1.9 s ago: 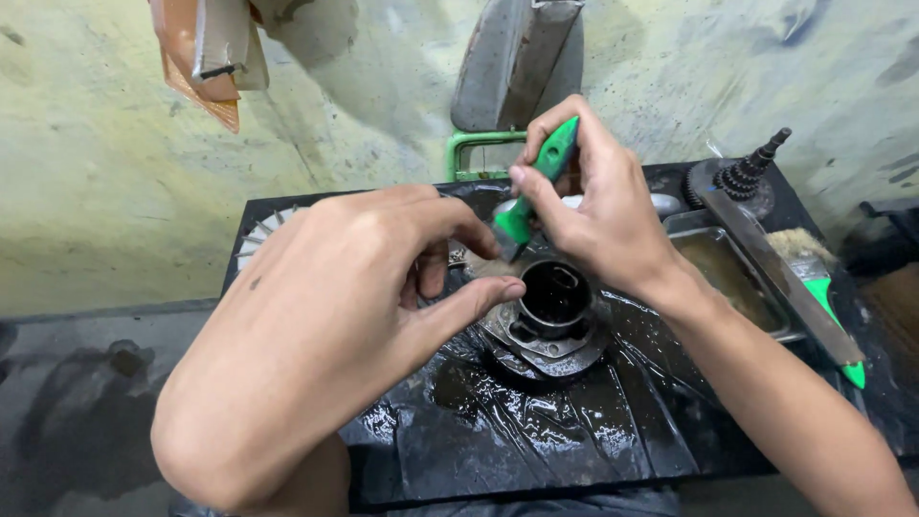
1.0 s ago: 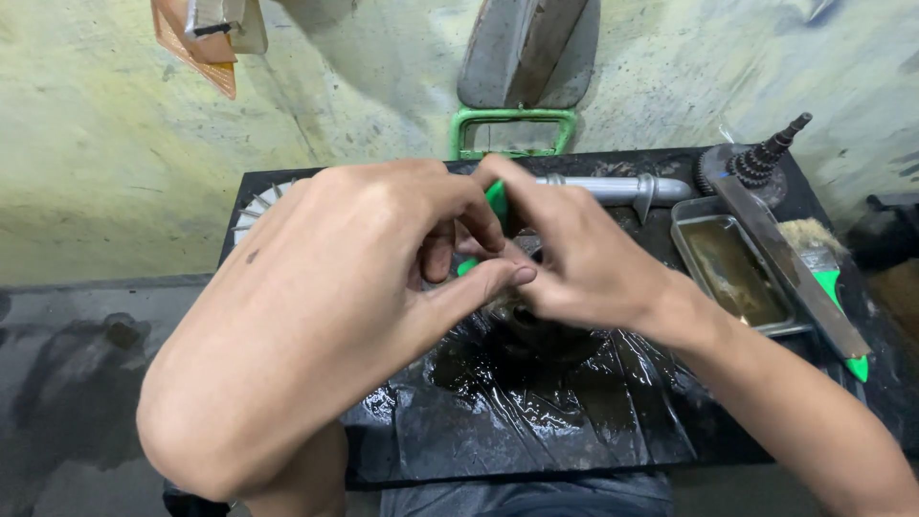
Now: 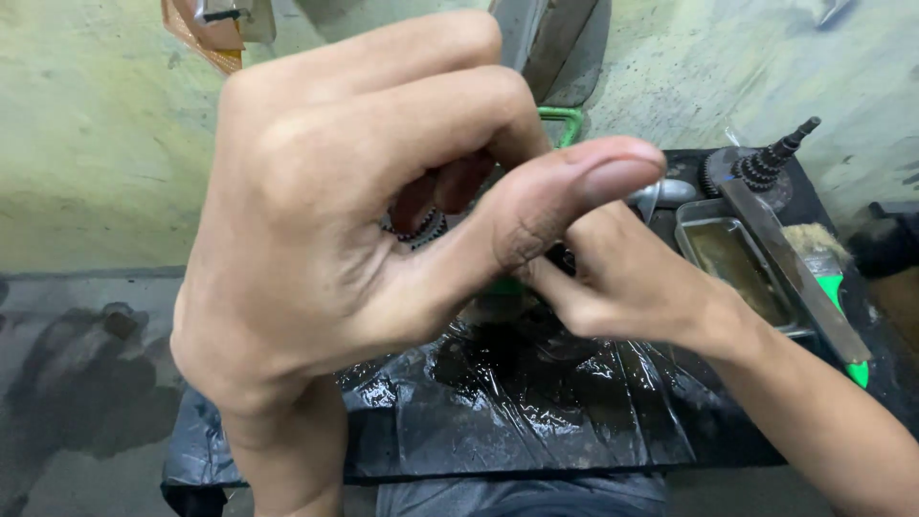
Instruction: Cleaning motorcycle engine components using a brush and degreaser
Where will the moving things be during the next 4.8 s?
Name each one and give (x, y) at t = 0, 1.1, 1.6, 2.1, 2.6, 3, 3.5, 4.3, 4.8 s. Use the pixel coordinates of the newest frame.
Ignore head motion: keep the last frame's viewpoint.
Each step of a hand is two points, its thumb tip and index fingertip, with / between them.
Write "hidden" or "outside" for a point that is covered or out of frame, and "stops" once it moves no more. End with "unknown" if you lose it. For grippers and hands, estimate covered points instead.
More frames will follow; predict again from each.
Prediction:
green-handled paintbrush with dark ferrule: (503, 287) (553, 199) (550, 191) (552, 188) (537, 189) (528, 204) (532, 213) (526, 211) (511, 252)
left hand: (553, 206)/(459, 233) (546, 84)/(513, 140) (484, 202)/(490, 184) (432, 217)/(419, 180) (429, 225)/(400, 186) (431, 225)/(403, 182) (428, 227)/(415, 179) (441, 237)/(407, 178) (436, 249)/(409, 189)
right hand: (526, 257)/(539, 249) (544, 183)/(553, 174) (538, 176)/(547, 167) (540, 171)/(550, 164) (525, 188)/(532, 172) (519, 210)/(520, 192) (517, 216)/(523, 199) (513, 221)/(514, 199) (509, 263)/(500, 252)

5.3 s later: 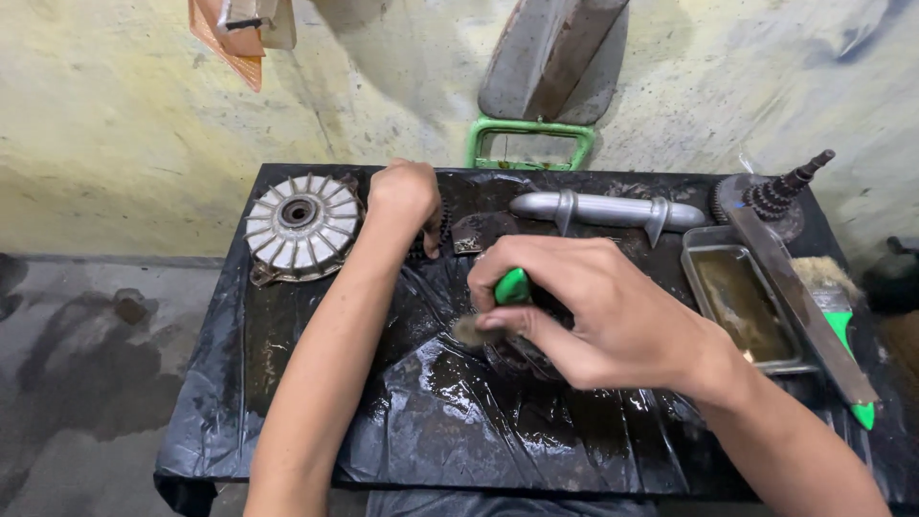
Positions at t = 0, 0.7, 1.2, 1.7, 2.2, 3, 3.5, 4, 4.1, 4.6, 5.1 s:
green-handled paintbrush with dark ferrule: (500, 302) (506, 240) (496, 266) (539, 208) (562, 196) (649, 225) (656, 205) (653, 218) (651, 246) (638, 295) (647, 315)
left hand: (437, 259)/(415, 206) (434, 261)/(416, 206) (438, 263)/(413, 200) (436, 261)/(416, 199) (437, 263)/(411, 203) (434, 261)/(409, 194) (434, 263)/(408, 194) (433, 263)/(403, 193) (431, 262)/(401, 195) (433, 264)/(407, 193) (435, 262)/(407, 185)
right hand: (487, 307)/(488, 305) (494, 245)/(494, 230) (478, 272)/(477, 256) (526, 200)/(535, 187) (554, 168)/(567, 156) (625, 194)/(630, 183) (640, 173)/(651, 164) (631, 189)/(644, 177) (633, 217)/(634, 210) (605, 276)/(620, 278) (617, 323)/(589, 279)

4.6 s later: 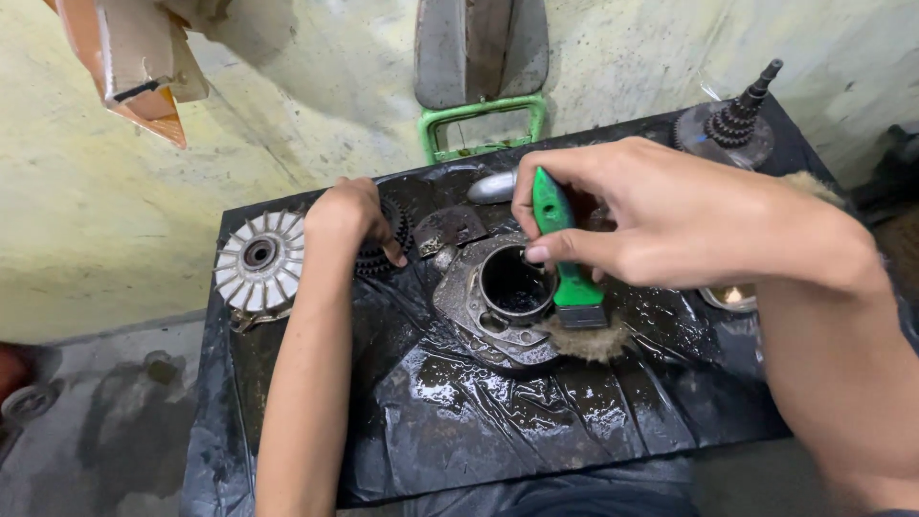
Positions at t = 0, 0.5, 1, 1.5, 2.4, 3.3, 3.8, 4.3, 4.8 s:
green-handled paintbrush with dark ferrule: (569, 266) (569, 287) (506, 348) (444, 344) (426, 338) (411, 331) (433, 243) (435, 228) (461, 213)
right hand: (532, 254)/(546, 253) (542, 302)/(507, 263) (483, 379)/(481, 358) (428, 361)/(433, 351) (411, 355)/(419, 353) (429, 330)/(407, 347) (424, 255)/(425, 253) (417, 219)/(431, 211) (442, 193)/(453, 186)

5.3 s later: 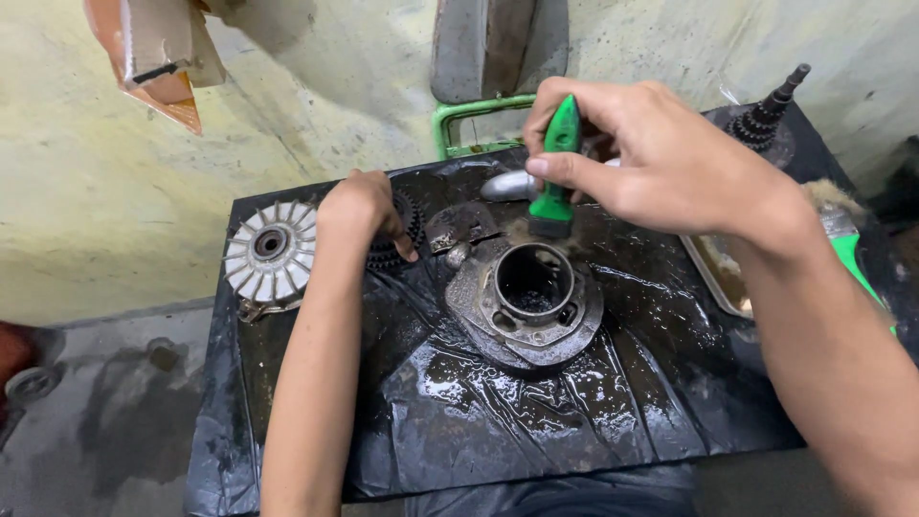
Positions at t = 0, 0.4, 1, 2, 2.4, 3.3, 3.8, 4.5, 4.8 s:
green-handled paintbrush with dark ferrule: (554, 178) (588, 202) (597, 182) (605, 198) (584, 169) (611, 189) (617, 228) (606, 203) (610, 293)
right hand: (531, 166)/(537, 157) (559, 181)/(558, 182) (573, 167)/(575, 169) (588, 192)/(581, 201) (577, 165)/(568, 151) (587, 173)/(596, 177) (595, 212)/(596, 213) (588, 202)/(593, 201) (581, 303)/(575, 296)

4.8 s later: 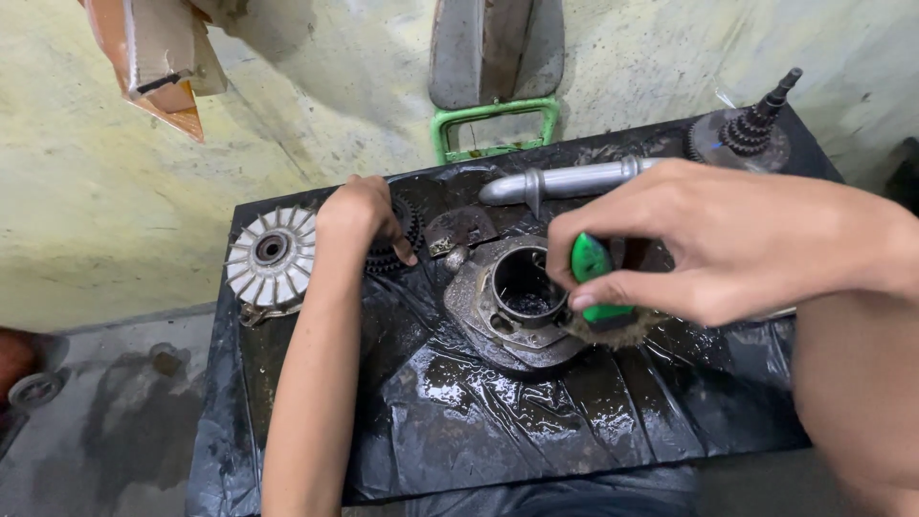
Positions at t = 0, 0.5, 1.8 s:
green-handled paintbrush with dark ferrule: (602, 292) (491, 344) (444, 284)
right hand: (573, 302)/(569, 295) (469, 376)/(482, 371) (448, 299)/(442, 288)

